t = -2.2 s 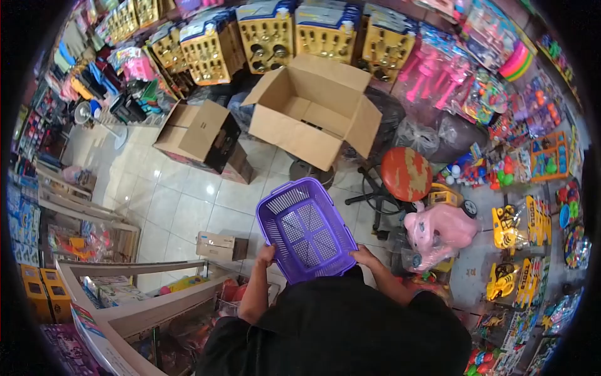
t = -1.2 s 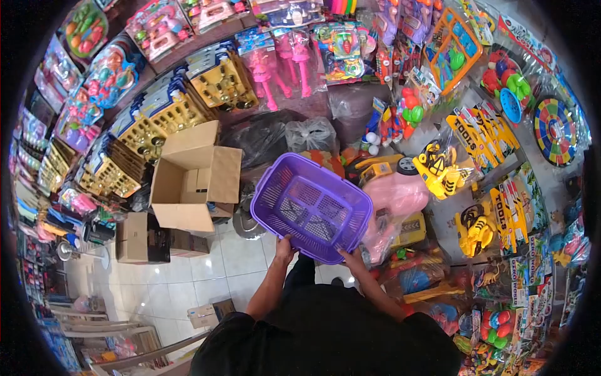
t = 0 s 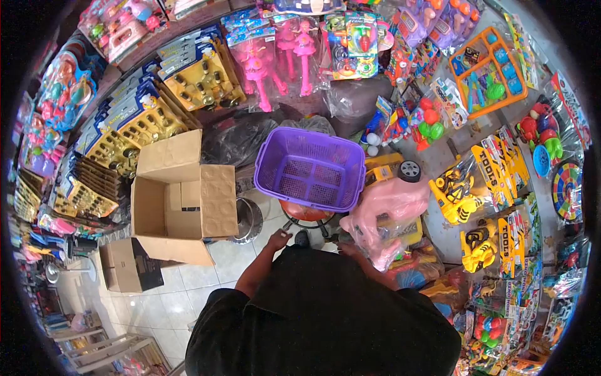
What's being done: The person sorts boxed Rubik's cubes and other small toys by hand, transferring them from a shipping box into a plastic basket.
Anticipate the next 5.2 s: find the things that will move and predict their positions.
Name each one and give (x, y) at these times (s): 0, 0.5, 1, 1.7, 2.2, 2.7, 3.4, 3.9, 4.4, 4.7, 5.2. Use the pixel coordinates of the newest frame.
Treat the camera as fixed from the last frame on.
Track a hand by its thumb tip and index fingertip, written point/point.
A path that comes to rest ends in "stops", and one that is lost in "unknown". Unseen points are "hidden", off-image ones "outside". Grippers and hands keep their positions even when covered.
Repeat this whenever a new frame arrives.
empty plain cardboard box: (181, 200) (181, 200) (181, 200) (181, 200) (181, 198) (176, 212) (163, 291) (166, 338) (177, 346) (185, 339) (192, 338)
left hand: (292, 236)/(284, 234) (282, 298)/(279, 299) (264, 317)/(262, 317) (174, 265)/(176, 266) (182, 232)/(169, 242) (181, 257)/(164, 255) (180, 331)/(169, 330) (184, 372)/(176, 374) (185, 375)/(183, 375) (186, 366)/(186, 367) (199, 359)/(199, 360)
right hand: (340, 236)/(337, 238) (351, 275)/(348, 280) (328, 270)/(328, 272) (195, 265)/(200, 270) (190, 170)/(189, 151) (180, 180)/(177, 159) (151, 260)/(144, 255) (156, 324)/(145, 321) (165, 334)/(158, 330) (177, 322)/(171, 320) (177, 325)/(174, 326)

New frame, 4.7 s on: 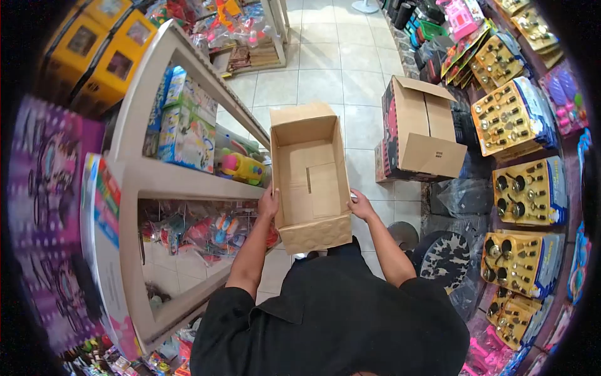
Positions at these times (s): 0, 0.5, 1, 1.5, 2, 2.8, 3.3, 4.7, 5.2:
empty plain cardboard box: (309, 177) (302, 172) (296, 172) (306, 165) stops
cardboard shipping box with pink and black sides: (422, 130) (422, 130) (422, 130) (422, 130) (422, 130) (422, 130) (422, 130) (431, 146) (473, 197)
left hand: (278, 190)/(272, 181) (275, 183)/(272, 178) (273, 191)/(268, 181) (300, 215)/(298, 220) (297, 229)/(293, 230) (382, 167)/(382, 170) (416, 86)/(411, 80) (446, 100)/(433, 91) (493, 149)/(483, 139)
right hand: (348, 204)/(349, 188) (336, 186)/(333, 175) (322, 192)/(325, 182) (336, 207)/(337, 206) (352, 236)/(353, 236) (432, 192)/(431, 195) (446, 164)/(440, 178) (454, 181)/(449, 189) (492, 251)/(486, 254)

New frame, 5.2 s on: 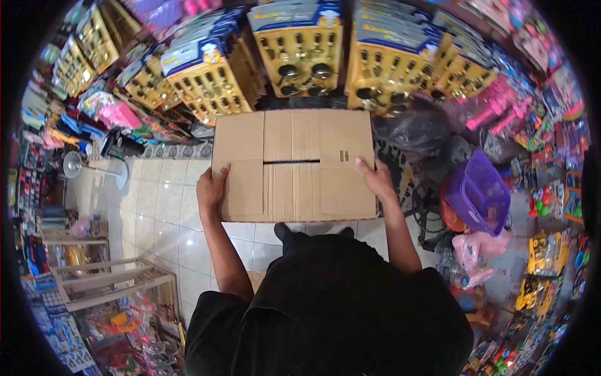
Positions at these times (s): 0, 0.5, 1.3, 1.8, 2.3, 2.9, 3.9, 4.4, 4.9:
cardboard shipping box with pink and black sides: (294, 164) (387, 158) (388, 166) (392, 165) (394, 166) (405, 171) (394, 165) (379, 162) (378, 158)
left hand: (227, 165)/(219, 170) (344, 139)/(328, 138) (376, 160)/(363, 139) (421, 187)/(423, 169) (430, 173)/(431, 164) (441, 229)/(453, 218) (340, 183)/(340, 155) (298, 161)/(304, 169) (316, 155)/(303, 135)
right hand: (358, 160)/(363, 158) (445, 171)/(445, 171) (440, 179)/(447, 172) (419, 192)/(431, 178) (415, 205)/(434, 180) (472, 227)/(475, 224) (359, 167)/(366, 153) (344, 168)/(354, 154) (366, 166)/(376, 154)

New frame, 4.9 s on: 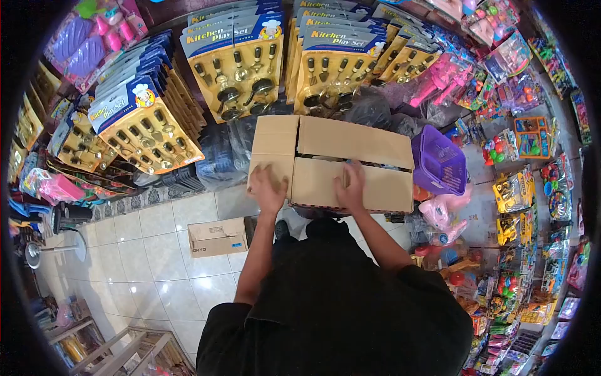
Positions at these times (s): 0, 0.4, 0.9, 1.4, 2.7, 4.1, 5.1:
cardboard shipping box with pink and black sides: (342, 164) (341, 163) (345, 151) (343, 150) (357, 172) (348, 161) (348, 161)
cube in blue Magic blister pack: hidden hidden hidden hidden (368, 188) (364, 183) (364, 170)
left hand: (286, 181)/(267, 164) (310, 155)/(310, 136) (304, 98)/(296, 100) (314, 117)/(308, 103) (361, 247)/(358, 214) (356, 198)/(346, 187) (359, 181)/(353, 173)
right hand: (339, 178)/(345, 164) (393, 166)/(403, 153) (403, 145)/(415, 134) (398, 146)/(407, 134) (391, 242)/(389, 217) (360, 205)/(365, 188) (387, 169)/(392, 147)

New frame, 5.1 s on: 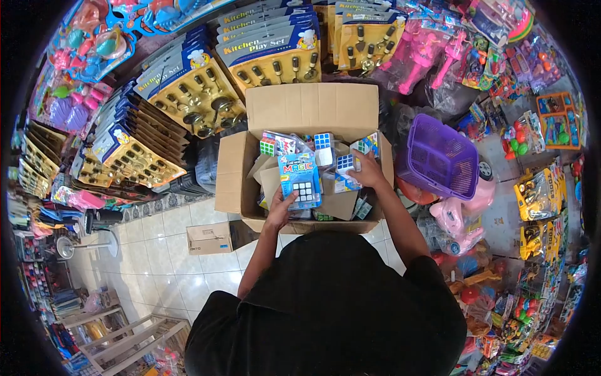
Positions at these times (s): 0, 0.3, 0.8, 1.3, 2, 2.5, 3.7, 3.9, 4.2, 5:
cube in blue Magic blister pack: (300, 180) (298, 176) (312, 162) (305, 160) (246, 171) (225, 173) (467, 209) (492, 212) (496, 196) (481, 135)
packaged cube with blue face: (347, 171) (349, 179) (332, 189) (309, 199) (263, 205) (260, 200) (413, 221) (440, 228) (444, 220) (452, 162)
packaged cube with green face: hidden hidden hidden hidden (305, 176) (306, 178) (440, 238) (458, 244) (461, 228) (463, 165)
left hand: (296, 192)/(295, 183) (294, 189)/(293, 180) (304, 180)/(305, 169) (284, 190)/(296, 182) (235, 203)/(248, 191) (231, 195)/(247, 184) (416, 215)/(411, 201) (439, 214)/(435, 207) (445, 203)/(440, 196) (443, 155)/(432, 151)
right hand: (350, 173)/(355, 147) (351, 180)/(355, 159) (339, 190)/(340, 160) (319, 200)/(316, 169) (306, 177)/(304, 152) (313, 177)/(316, 153) (449, 236)/(448, 213) (470, 240)/(466, 221) (471, 223)/(463, 212) (470, 159)/(461, 159)

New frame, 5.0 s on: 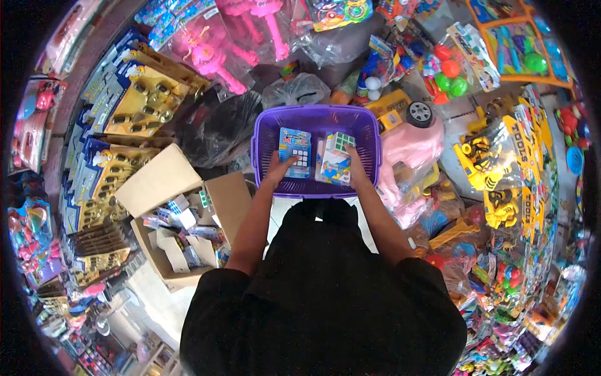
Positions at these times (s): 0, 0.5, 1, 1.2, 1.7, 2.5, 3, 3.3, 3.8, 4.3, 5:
packaged cube with blue face: (320, 160) (313, 166) (310, 158) (302, 161) (299, 144) (297, 145) (294, 144) stops
packaged cube with green face: (337, 158) (325, 162) (325, 152) (318, 153) (322, 150) (331, 146) (330, 144) (320, 143) (311, 144) (311, 141) (309, 138)
left hand: (300, 159)/(290, 155) (293, 170)/(274, 157) (303, 156)/(296, 150) (301, 149)/(299, 149) (295, 143)/(283, 148) (295, 157)/(293, 136) (289, 155)/(288, 136) (292, 165)/(283, 141) (294, 165)/(280, 142) (294, 164)/(281, 143) (295, 176)/(285, 156)
right hand: (346, 147)/(336, 148) (326, 151)/(322, 157) (332, 141)/(321, 146) (323, 141)/(312, 149) (327, 140)/(317, 145) (338, 138)/(336, 137) (336, 147)/(349, 145) (325, 148)/(333, 151) (317, 147)/(326, 148) (320, 147)/(331, 144) (340, 149)/(342, 147)

